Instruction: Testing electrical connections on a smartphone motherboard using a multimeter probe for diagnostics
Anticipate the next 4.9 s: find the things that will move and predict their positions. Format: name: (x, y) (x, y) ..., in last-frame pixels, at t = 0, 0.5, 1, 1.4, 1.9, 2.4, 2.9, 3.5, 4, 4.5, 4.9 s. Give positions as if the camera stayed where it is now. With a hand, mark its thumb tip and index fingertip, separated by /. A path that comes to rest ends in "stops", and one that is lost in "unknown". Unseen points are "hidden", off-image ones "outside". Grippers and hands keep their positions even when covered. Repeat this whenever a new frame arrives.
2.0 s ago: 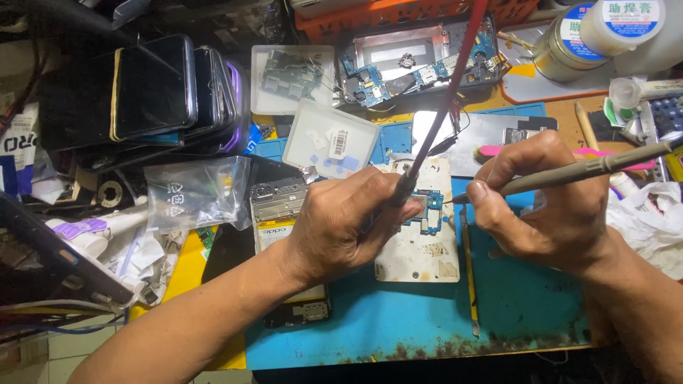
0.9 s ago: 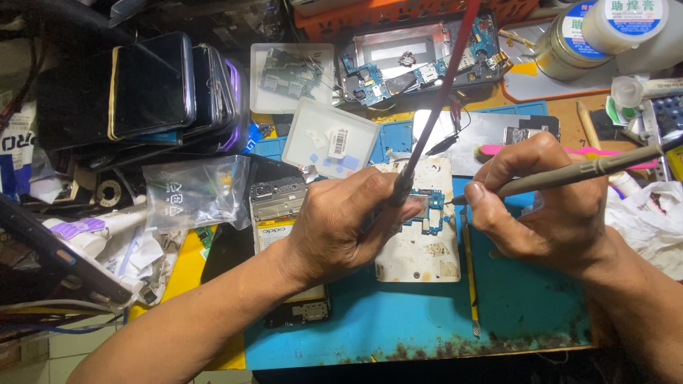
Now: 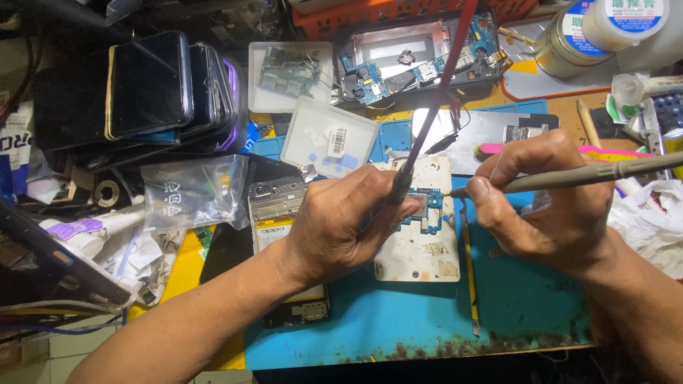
multimeter probe with black lead: (562, 177) (558, 176) (555, 178) (557, 179) (556, 178) (555, 178) (555, 177) (556, 178) (558, 178) (556, 179) (530, 163)
right hand: (478, 178)/(503, 172) (471, 180)/(493, 175) (466, 185)/(488, 177) (471, 182)/(491, 176) (470, 182)/(490, 176) (469, 183)/(490, 178) (469, 181)/(489, 176) (469, 182)/(488, 176) (473, 179)/(493, 175) (469, 183)/(489, 177) (466, 177)/(482, 165)

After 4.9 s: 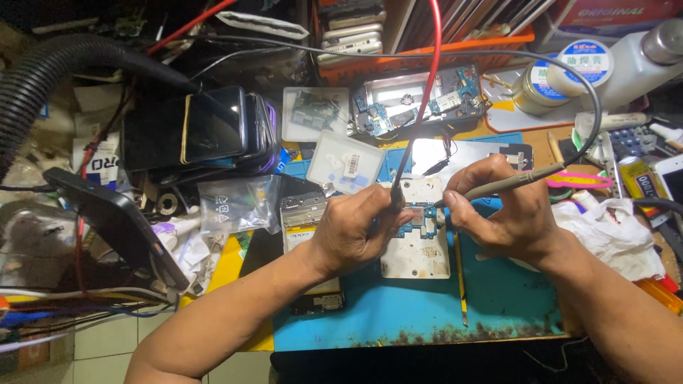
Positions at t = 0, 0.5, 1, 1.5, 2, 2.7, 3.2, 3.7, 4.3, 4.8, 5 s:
multimeter probe with red lead: (396, 201) (387, 206) (388, 212) (383, 213) (384, 210) stops
multimeter probe with black lead: (502, 186) (510, 184) (512, 185) (515, 186) (512, 190) (512, 193) (511, 193) (512, 193) (511, 193) (508, 206) (501, 206)
left hand: (411, 217)/(399, 208) (407, 214)/(402, 215) (405, 217)/(405, 212) (405, 217)/(408, 208) (406, 217)/(398, 203) (407, 219)/(398, 202) (407, 218)/(397, 202) (406, 217)/(397, 201) (407, 218)/(396, 190) (407, 218)/(395, 198) (408, 218)/(397, 201)
right hand: (451, 196)/(463, 186) (445, 199)/(451, 193) (444, 190)/(449, 184) (444, 198)/(454, 192) (445, 200)/(454, 187) (446, 201)/(452, 188) (445, 200)/(453, 188) (445, 200)/(452, 189) (444, 199)/(453, 188) (437, 210)/(450, 195) (434, 207)/(447, 196)

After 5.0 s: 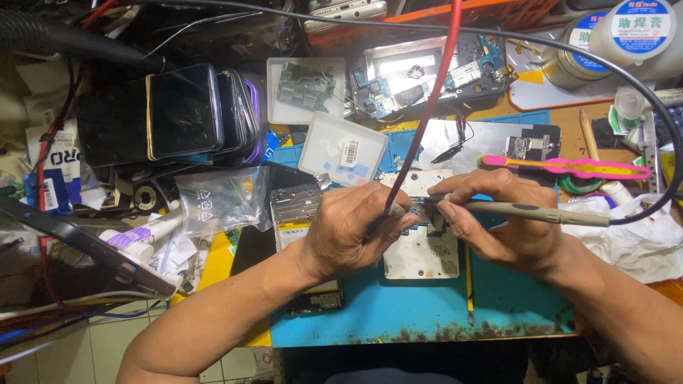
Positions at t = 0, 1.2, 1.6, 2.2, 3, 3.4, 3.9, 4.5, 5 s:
right hand: (444, 207)/(459, 196) (441, 209)/(454, 196) (433, 213)/(450, 196) (432, 213)/(446, 196) (431, 212)/(447, 199) (432, 212)/(447, 201) (434, 210)/(443, 195) (434, 212)/(448, 198) (434, 212)/(448, 200)

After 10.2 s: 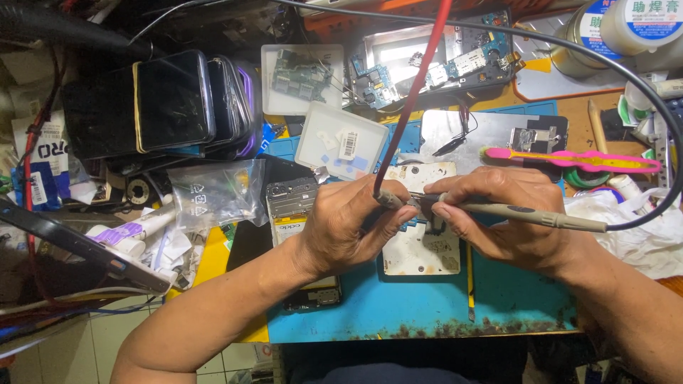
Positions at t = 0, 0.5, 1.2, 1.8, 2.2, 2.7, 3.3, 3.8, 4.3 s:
multimeter probe with black lead: (514, 212) (515, 214) (523, 213) (552, 204) (538, 205) stops
right hand: (434, 210)/(452, 197) (435, 211)/(451, 198) (441, 206)/(457, 195) (463, 197)/(481, 184) (455, 199)/(473, 190) stops

